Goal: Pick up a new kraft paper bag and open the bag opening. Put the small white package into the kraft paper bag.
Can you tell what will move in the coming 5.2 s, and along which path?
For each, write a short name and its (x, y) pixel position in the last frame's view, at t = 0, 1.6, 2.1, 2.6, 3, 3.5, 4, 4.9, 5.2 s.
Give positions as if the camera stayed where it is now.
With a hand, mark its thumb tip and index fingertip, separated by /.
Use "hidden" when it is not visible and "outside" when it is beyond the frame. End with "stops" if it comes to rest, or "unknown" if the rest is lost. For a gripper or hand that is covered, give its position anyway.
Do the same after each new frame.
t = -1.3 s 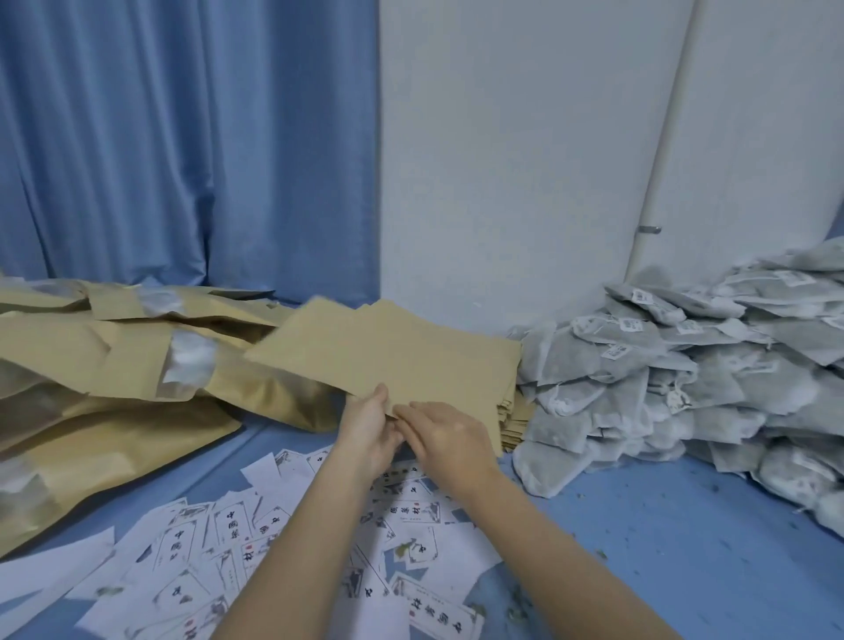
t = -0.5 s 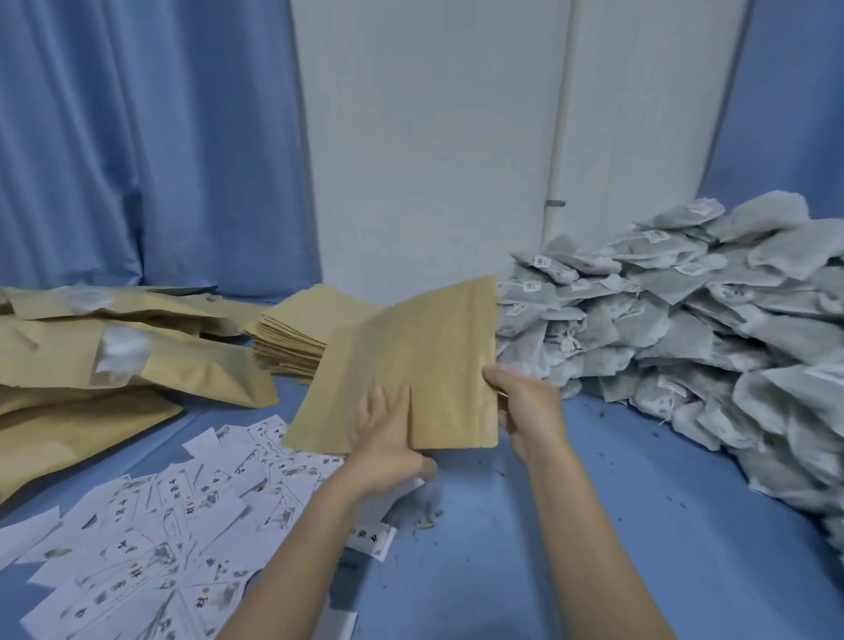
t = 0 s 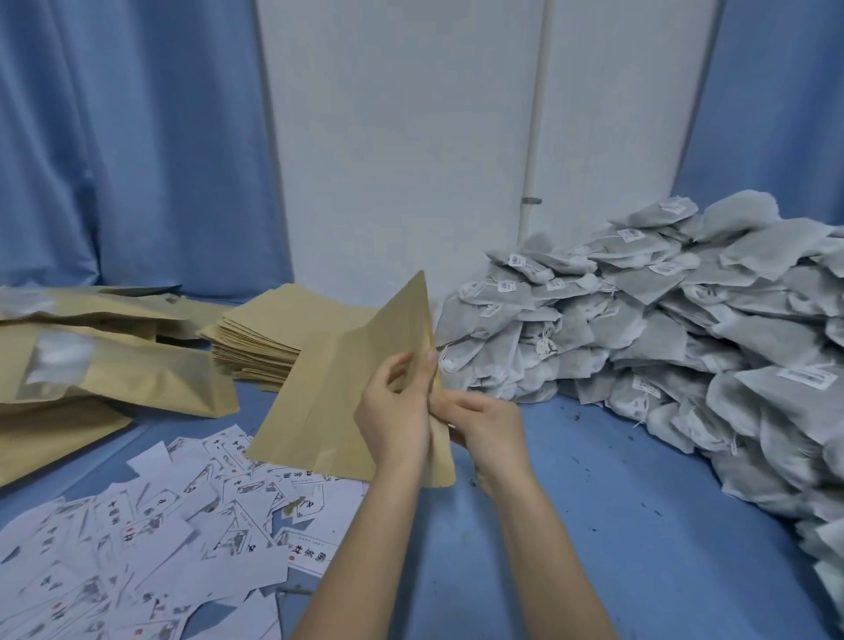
kraft paper bag with window: (353, 393) (391, 400) (454, 390) (447, 396) (523, 435) (530, 431) (570, 426) (556, 428) (556, 431)
small white sachet: (795, 396) (795, 396) (795, 396) (795, 396) (795, 396) (785, 380) hidden hidden hidden
small white sachet: hidden hidden hidden hidden hidden hidden outside outside (819, 401)
left hand: (432, 347)/(422, 355) (470, 453)/(473, 444) (535, 427)/(527, 421) (564, 460)/(578, 347) (631, 447)/(616, 353) (633, 438)/(615, 349) (660, 466)/(659, 363) (659, 458)/(650, 362) (659, 457)/(650, 363)
right hand: (425, 400)/(422, 399) (481, 400)/(489, 414) (513, 366)/(502, 377) (566, 408)/(566, 398) (717, 395)/(709, 379) (843, 385)/(824, 375) (656, 418)/(653, 405) (731, 406)/(761, 391) (732, 421)/(831, 404)

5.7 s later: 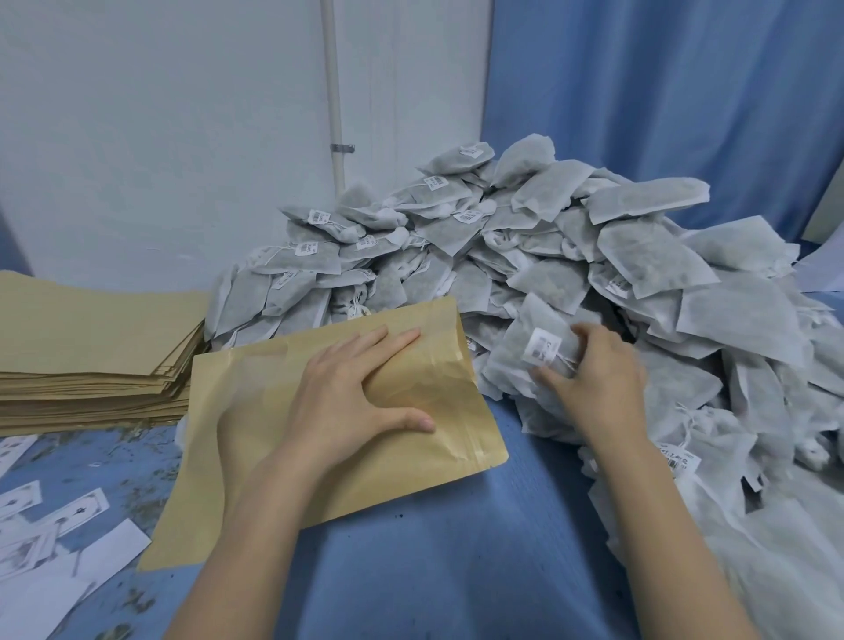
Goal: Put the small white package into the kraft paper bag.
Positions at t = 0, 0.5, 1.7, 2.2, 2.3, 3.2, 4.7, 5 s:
kraft paper bag with window: (330, 425) (352, 425) (308, 432) (243, 467) (222, 496) (247, 474) (288, 448) (284, 450)
small white sachet: hidden (548, 344) (489, 367) (426, 386) (422, 410) (429, 415) hidden hidden
small white sachet: (653, 256) (653, 256) (653, 256) (653, 256) (653, 256) (653, 256) (490, 346) (474, 361)
left hand: (446, 431)/(429, 325) (459, 446)/(453, 330) (431, 433)/(415, 332) (421, 403)/(417, 341) (416, 416)/(408, 340) (416, 380)/(416, 346) (424, 406)/(402, 336) (416, 379)/(398, 324)
right hand: (535, 366)/(573, 323) (447, 401)/(434, 359) (518, 365)/(533, 347) (441, 392)/(436, 378) (445, 392)/(435, 383) (438, 400)/(427, 392) (499, 346)/(507, 340) (454, 387)/(503, 345)

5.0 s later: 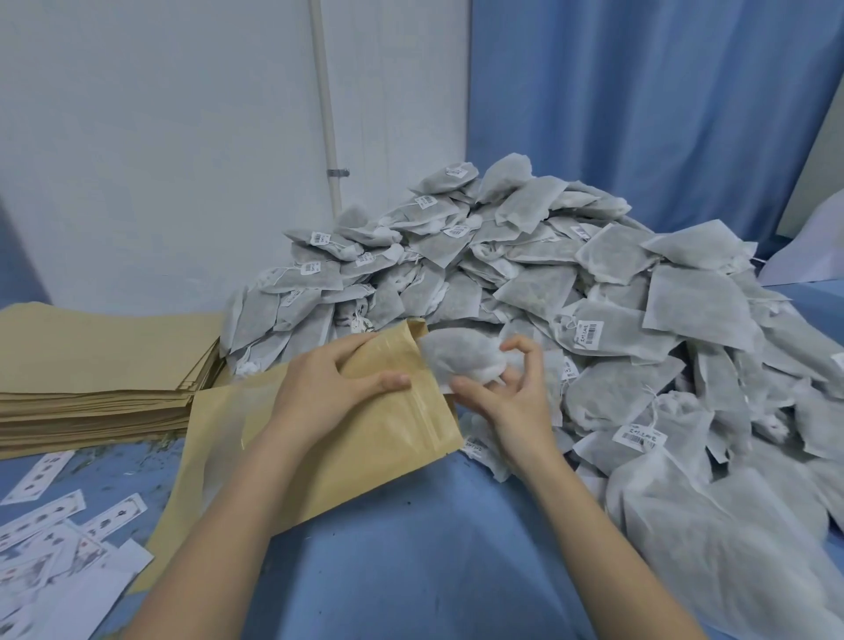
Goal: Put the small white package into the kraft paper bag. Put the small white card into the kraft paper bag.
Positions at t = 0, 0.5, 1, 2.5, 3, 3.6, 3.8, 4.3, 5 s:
kraft paper bag with window: (306, 442) (316, 458) (302, 465) (308, 425) outside outside outside outside outside
small white printed card: hidden hidden hidden hidden hidden (11, 575) (11, 575) (21, 564) outside
left hand: (415, 377)/(398, 331) (433, 397)/(420, 355) (424, 401)/(403, 363) (464, 397)/(453, 318) outside/(35, 374) outside outside outside outside
right hand: (449, 384)/(490, 345) (422, 407)/(410, 410) (492, 419)/(502, 405) (432, 380)/(412, 362) (32, 435)/outside (1, 514)/outside outside/(52, 533) (32, 593)/(55, 525) (8, 507)/outside

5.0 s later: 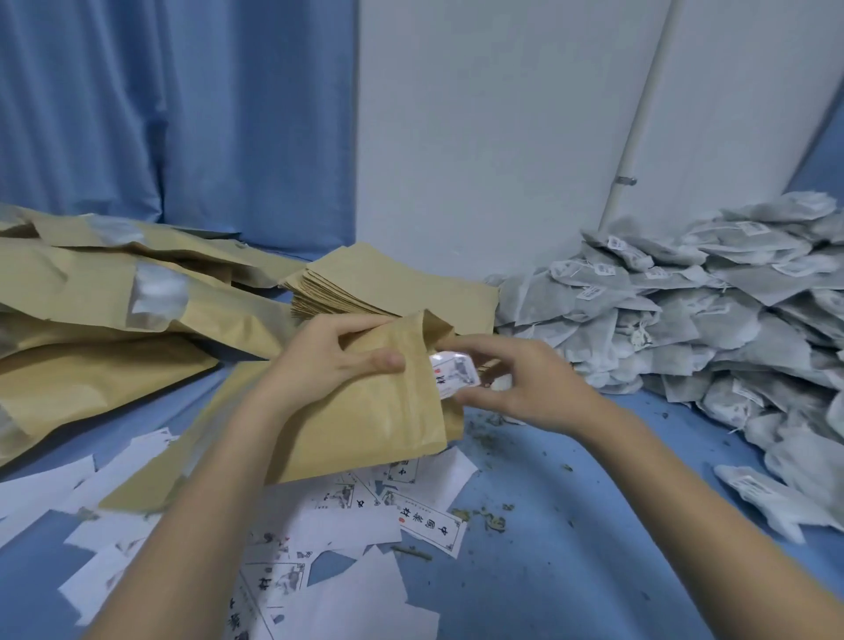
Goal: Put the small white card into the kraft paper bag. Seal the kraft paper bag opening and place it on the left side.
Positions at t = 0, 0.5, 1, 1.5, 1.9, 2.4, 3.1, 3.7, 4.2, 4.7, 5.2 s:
kraft paper bag with window: (303, 416) (476, 340) (631, 311) (656, 357) (697, 398) (700, 396) (675, 377) (663, 376) (718, 410) (684, 407) (691, 417)
left hand: (409, 362)/(415, 324) (511, 222)/(508, 266) (617, 135)/(602, 145) (527, 153)/(536, 164) (584, 202)/(594, 210) (568, 203)/(569, 230) (548, 198)/(519, 253) (528, 206)/(524, 250) (571, 223)/(568, 277) (540, 233)/(549, 271) (533, 231)/(536, 271)
right hand: (454, 393)/(433, 349) (509, 314)/(468, 296) (601, 268)/(578, 245) (685, 204)/(808, 167) (618, 214)/(607, 196) (590, 217)/(663, 210) (630, 229)/(709, 213) (678, 237)/(716, 235) (585, 188)/(667, 239) (589, 189)/(635, 249) (702, 172)/(753, 243)

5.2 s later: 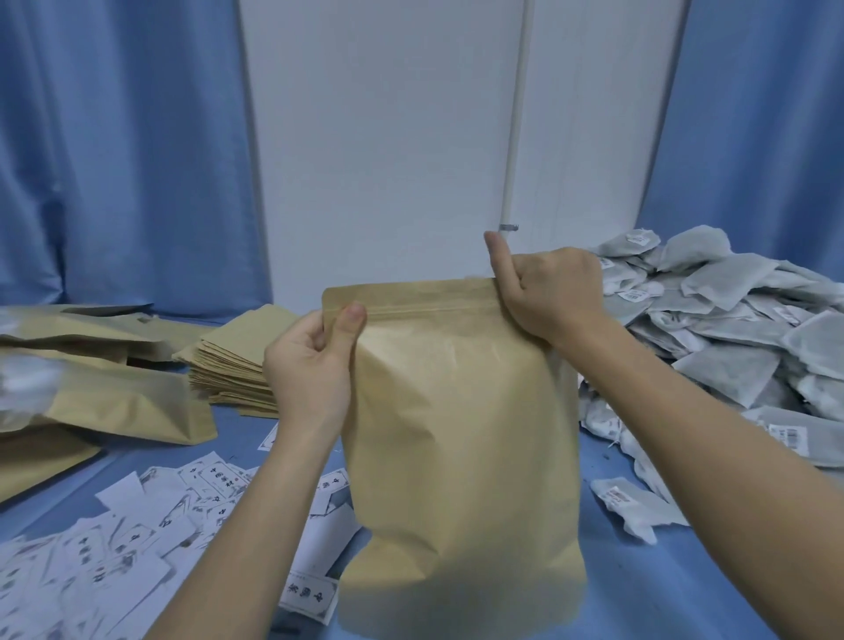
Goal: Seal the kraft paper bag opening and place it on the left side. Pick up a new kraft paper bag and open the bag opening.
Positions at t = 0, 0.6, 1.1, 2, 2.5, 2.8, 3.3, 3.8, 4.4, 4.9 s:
kraft paper bag with window: (462, 455) (417, 398) (306, 369) outside outside outside outside outside hidden hidden
kraft paper bag with window: (248, 333) (248, 333) (248, 333) (248, 333) (207, 332) (231, 277) (263, 485) (273, 492) (334, 467) (355, 464)
left hand: (354, 300)/(360, 335) (360, 335)/(352, 328) (232, 363)/(270, 350) (239, 366)/(247, 388) (270, 380)/(278, 380) (213, 392)/(230, 292) (342, 525)/(319, 425) (385, 390)/(375, 423) (415, 429)/(416, 452) (401, 430)/(410, 458)
right hand: (489, 239)/(533, 293) (486, 352)/(476, 349) (379, 360)/(365, 358) (295, 390)/(324, 351) (279, 411)/(279, 402) (370, 297)/(330, 312) (383, 416)/(382, 418) (375, 434)/(370, 432) (430, 441)/(433, 473) (458, 444)/(444, 455)

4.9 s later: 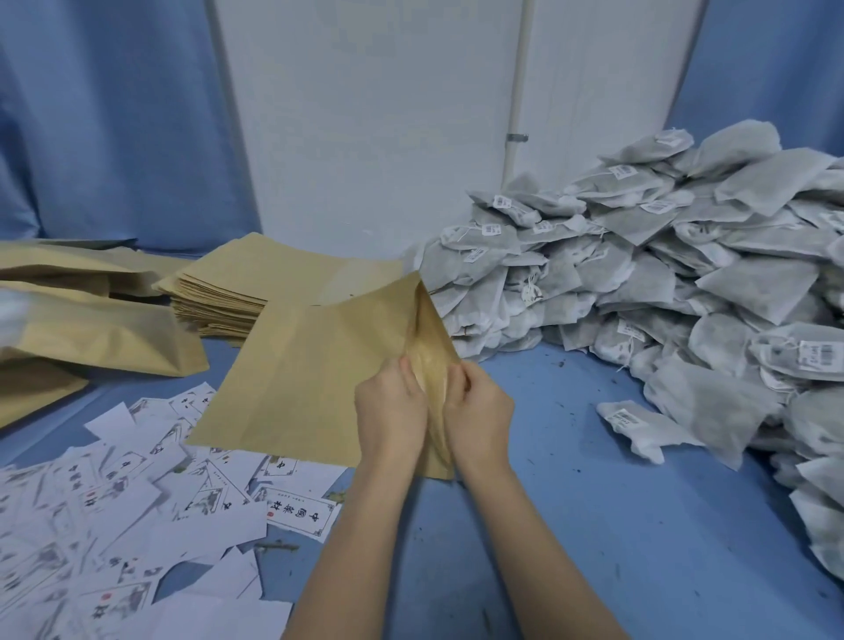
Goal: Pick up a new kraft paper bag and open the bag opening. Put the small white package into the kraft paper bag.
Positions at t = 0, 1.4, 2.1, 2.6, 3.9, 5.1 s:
kraft paper bag with window: (330, 380) (472, 400) (491, 401) (500, 398) (586, 395) (605, 384)
small white sachet: (645, 430) hidden (595, 366) hidden hidden hidden
small white sachet: (709, 406) (709, 406) (709, 406) (685, 388) hidden hidden
small white sachet: (804, 355) (804, 355) (804, 355) (804, 355) outside hidden
left hand: (395, 354)/(406, 383) (499, 422)/(518, 325) (519, 425)/(521, 337) (543, 428)/(534, 339) (616, 425)/(603, 336) (620, 428)/(612, 335)
right hand: (457, 368)/(442, 379) (538, 362)/(528, 357) (603, 362)/(594, 366) (672, 400)/(679, 368) (777, 364)/(796, 315) (756, 387)/(778, 364)

